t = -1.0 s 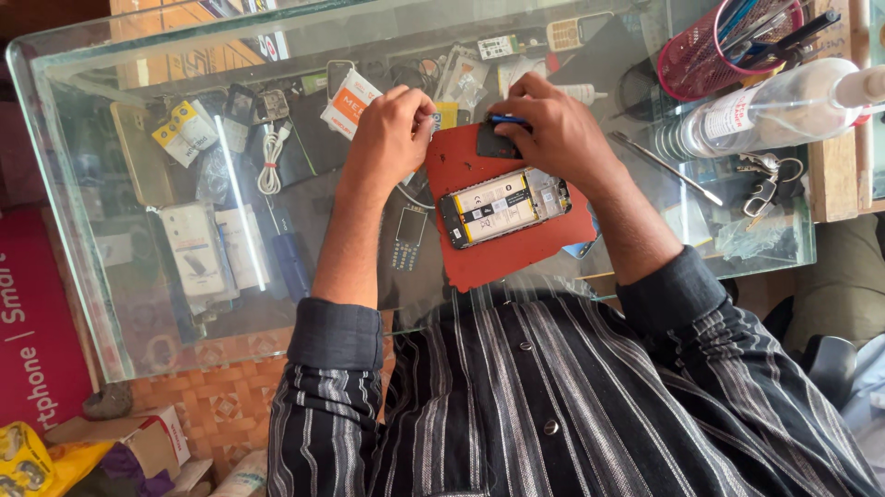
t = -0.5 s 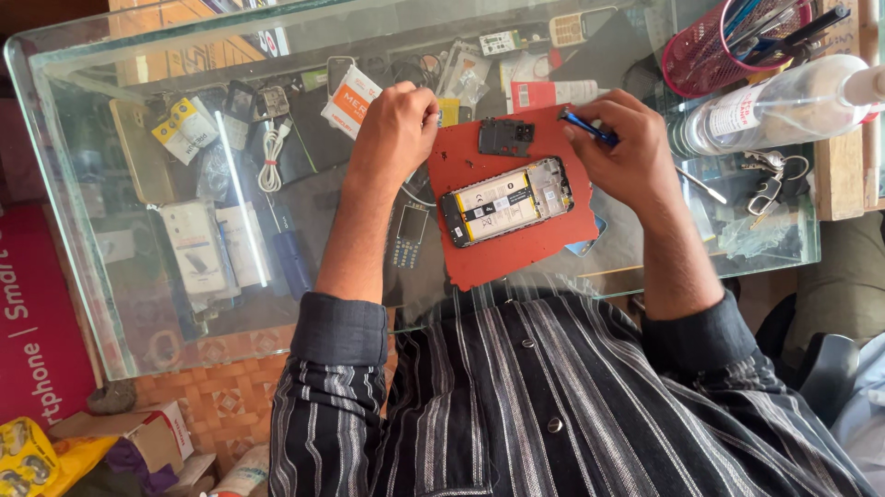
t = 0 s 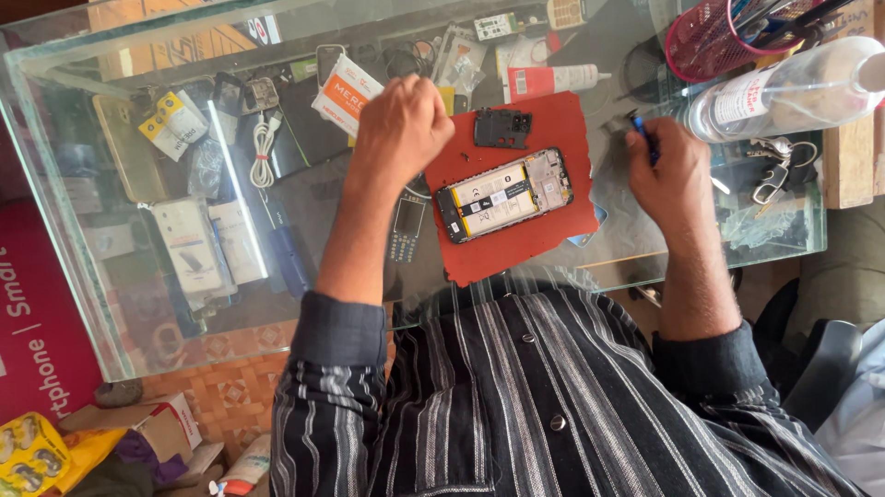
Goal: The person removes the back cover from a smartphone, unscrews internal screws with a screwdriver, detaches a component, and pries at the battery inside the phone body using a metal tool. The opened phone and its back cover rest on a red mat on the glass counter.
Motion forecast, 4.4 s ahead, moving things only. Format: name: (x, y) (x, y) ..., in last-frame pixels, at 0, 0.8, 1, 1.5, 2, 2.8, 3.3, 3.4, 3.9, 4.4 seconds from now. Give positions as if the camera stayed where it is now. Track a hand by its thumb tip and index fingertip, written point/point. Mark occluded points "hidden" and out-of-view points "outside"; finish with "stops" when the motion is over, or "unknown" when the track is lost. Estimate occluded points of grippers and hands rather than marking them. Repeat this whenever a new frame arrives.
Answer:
blue pry tool: (643, 135) (538, 121) (538, 119) (536, 119) (547, 121) (544, 115) (543, 113) (543, 113) (546, 112) (619, 101)
left hand: (444, 109)/(435, 109) (442, 162)/(439, 156) (453, 159)/(451, 152) (492, 201)/(474, 144) (497, 242)/(474, 170) (490, 223)/(469, 154) (484, 211)/(461, 159) (483, 210)/(460, 158) (477, 206)/(453, 160) (463, 198)/(446, 167)
right hand: (633, 135)/(643, 135) (521, 152)/(531, 106) (518, 150)/(526, 105) (516, 150)/(527, 107) (528, 146)/(539, 110) (523, 144)/(541, 109) (522, 145)/(538, 111) (523, 143)/(539, 110) (529, 140)/(538, 108) (620, 118)/(624, 98)

